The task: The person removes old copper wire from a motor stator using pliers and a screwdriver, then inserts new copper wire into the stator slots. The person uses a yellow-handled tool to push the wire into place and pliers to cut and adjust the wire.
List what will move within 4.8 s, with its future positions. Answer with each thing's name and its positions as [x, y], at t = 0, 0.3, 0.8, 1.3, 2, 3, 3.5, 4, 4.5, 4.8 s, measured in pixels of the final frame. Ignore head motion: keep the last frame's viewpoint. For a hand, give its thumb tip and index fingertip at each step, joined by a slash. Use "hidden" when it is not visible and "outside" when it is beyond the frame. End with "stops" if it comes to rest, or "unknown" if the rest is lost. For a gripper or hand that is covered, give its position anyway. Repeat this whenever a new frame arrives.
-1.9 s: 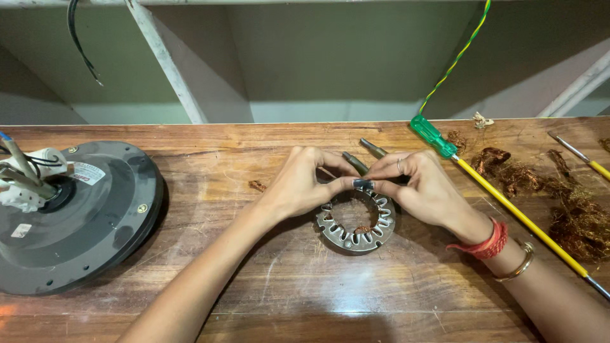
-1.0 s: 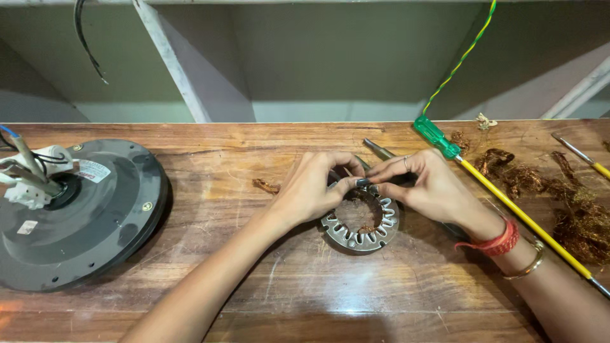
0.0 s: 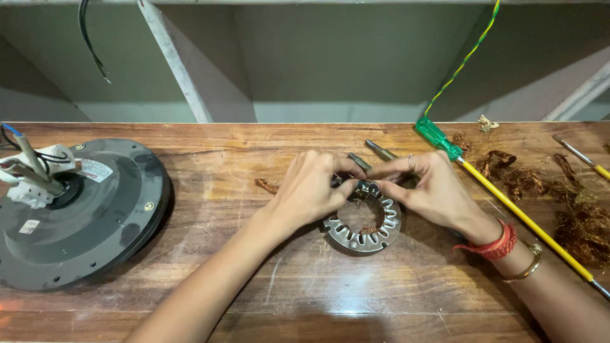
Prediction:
small twisted copper wire bundle: [268, 186] [268, 186] hidden hidden [287, 158] [373, 157] [371, 150] [378, 155] [390, 157] [396, 148]
left hand: [351, 182]/[360, 173] [345, 187]/[357, 176] [341, 175]/[355, 164] [328, 165]/[332, 164] [281, 172]/[286, 153] [361, 159]/[369, 147] [352, 148]/[359, 138] [364, 163]/[369, 143] [373, 168]/[380, 153] [364, 165]/[374, 157]
right hand: [381, 187]/[371, 174] [388, 196]/[372, 190] [372, 183]/[366, 171] [370, 184]/[363, 177] [373, 271]/[357, 149] [384, 175]/[377, 160] [394, 171]/[386, 163] [393, 169]/[384, 148] [404, 157]/[395, 148] [418, 143]/[413, 132]

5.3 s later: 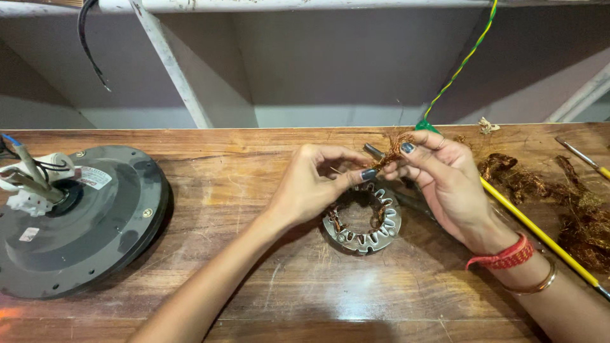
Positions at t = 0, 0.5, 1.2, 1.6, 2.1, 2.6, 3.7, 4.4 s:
long olive-handled pliers: [412, 193] [412, 193] [412, 193] [412, 193] [412, 193] [412, 193] [420, 194] [466, 154]
small twisted copper wire bundle: [389, 156] [387, 160] [348, 166] [362, 167] [378, 175] [363, 175] [232, 179] [232, 179]
left hand: [365, 177]/[373, 161] [361, 181]/[368, 178] [351, 171]/[360, 160] [352, 175]/[357, 163] [343, 177]/[359, 155] [322, 171]/[345, 166] [355, 265]/[354, 137] [352, 258]/[343, 129]
right hand: [409, 150]/[400, 144] [397, 162]/[388, 153] [386, 185]/[369, 149] [379, 176]/[373, 159] [395, 168]/[372, 181] [387, 186]/[380, 171] [409, 208]/[417, 176] [418, 168]/[460, 127]

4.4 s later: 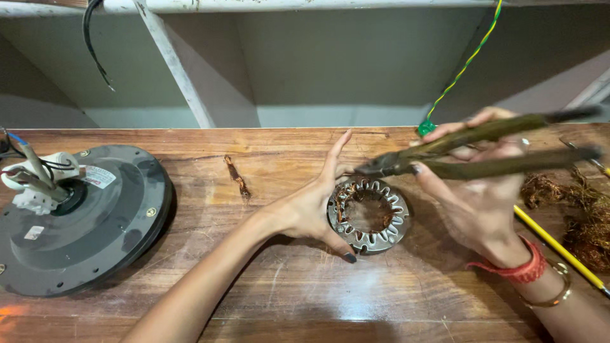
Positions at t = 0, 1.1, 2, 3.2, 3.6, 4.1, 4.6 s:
slotted metal stator ring: [369, 215] [357, 184] [340, 175] [340, 182] [340, 186] [347, 191] [345, 191]
long olive-handled pliers: [467, 154] [520, 135] [500, 146] [489, 147] [442, 181] [446, 193] [432, 185]
left hand: [354, 258]/[346, 129] [352, 194]/[341, 169] [310, 140]/[337, 156] [311, 146]/[313, 184] [312, 152]/[301, 183] [328, 153]/[304, 168] [360, 226]/[345, 156]
right hand: [422, 169]/[464, 127] [522, 124]/[571, 105] [488, 137]/[537, 111] [458, 143]/[499, 91] [422, 202]/[439, 139] [426, 207]/[446, 161] [408, 197]/[426, 165]

